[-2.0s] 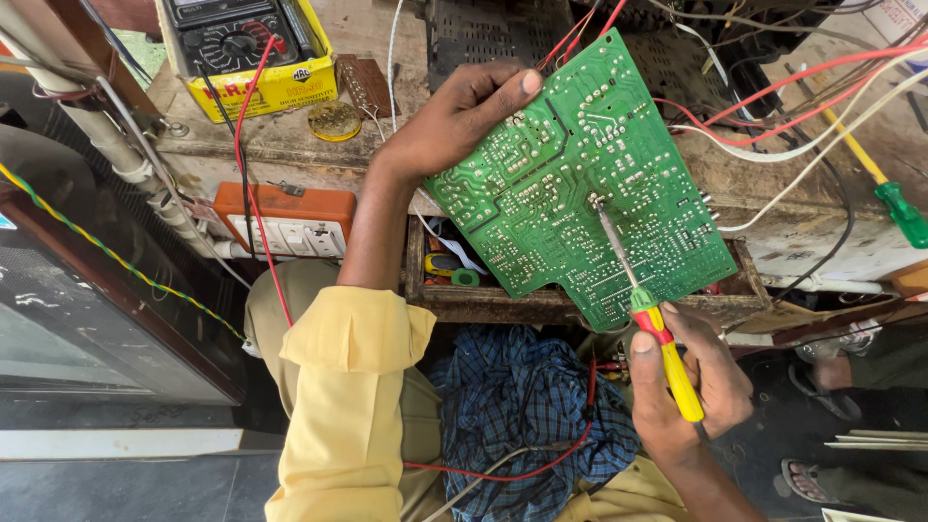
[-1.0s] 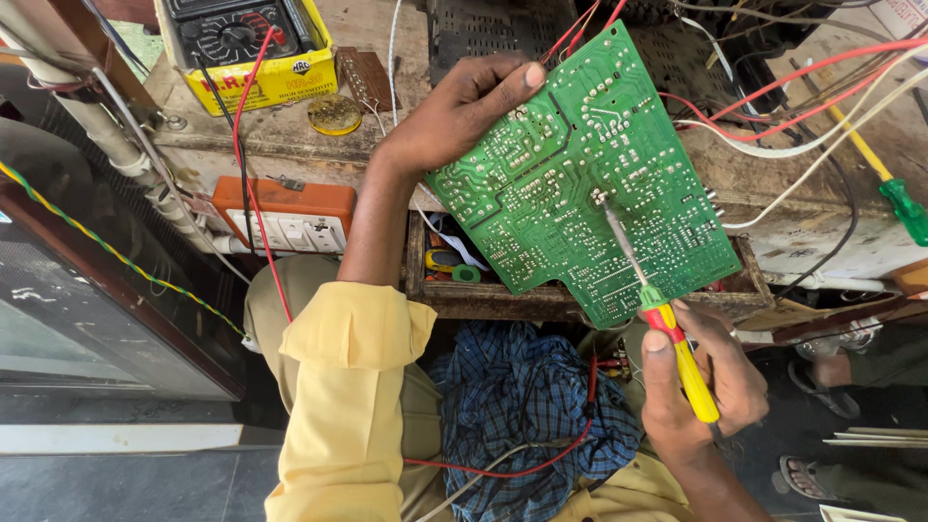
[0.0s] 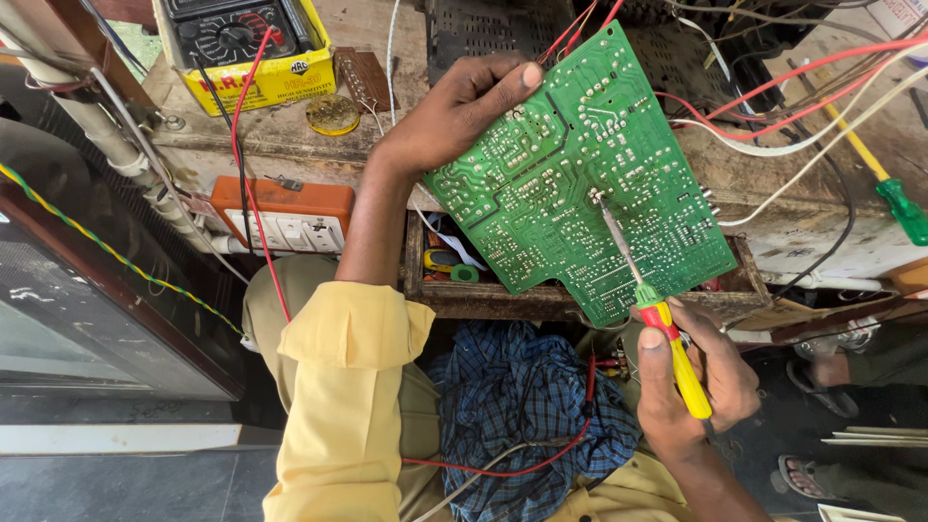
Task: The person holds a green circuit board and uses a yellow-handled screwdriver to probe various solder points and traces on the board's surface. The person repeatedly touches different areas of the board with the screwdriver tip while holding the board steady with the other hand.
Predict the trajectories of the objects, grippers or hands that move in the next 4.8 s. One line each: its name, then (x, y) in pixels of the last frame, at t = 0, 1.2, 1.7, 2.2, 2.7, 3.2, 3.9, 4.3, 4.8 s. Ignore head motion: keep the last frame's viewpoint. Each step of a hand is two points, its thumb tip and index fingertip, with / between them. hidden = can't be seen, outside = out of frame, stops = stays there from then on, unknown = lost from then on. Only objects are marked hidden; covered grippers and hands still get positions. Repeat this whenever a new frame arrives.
left hand: (533, 82)/(554, 98) (535, 81)/(552, 103) (534, 79)/(552, 100) (534, 80)/(549, 105) (535, 79)/(552, 103) (536, 80)/(543, 113) (537, 78)/(548, 109) (537, 80)/(543, 111) (536, 80)/(541, 113)

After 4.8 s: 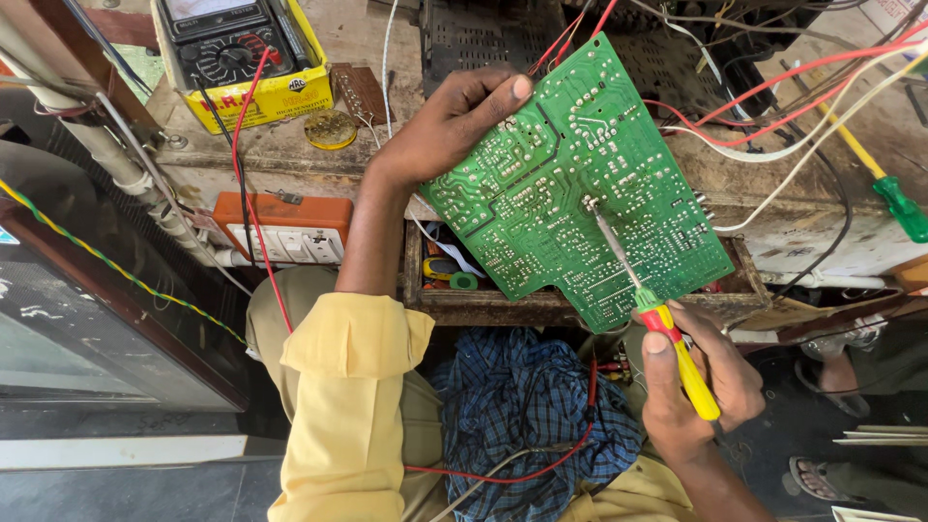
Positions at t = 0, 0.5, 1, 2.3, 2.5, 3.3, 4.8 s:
yellow-handled screwdriver: (655, 315) (658, 314) (657, 315) (657, 314) (657, 313) (663, 313) (686, 279)
left hand: (525, 89)/(533, 120) (525, 89)/(533, 121) (525, 90)/(536, 119) (525, 90)/(541, 112) (525, 90)/(541, 111) (525, 86)/(545, 105) (518, 75)/(524, 108)
right hand: (654, 330)/(673, 304) (655, 330)/(675, 300) (654, 331)/(673, 302) (655, 329)/(674, 301) (657, 328)/(673, 304) (663, 329)/(679, 304) (692, 301)/(703, 270)

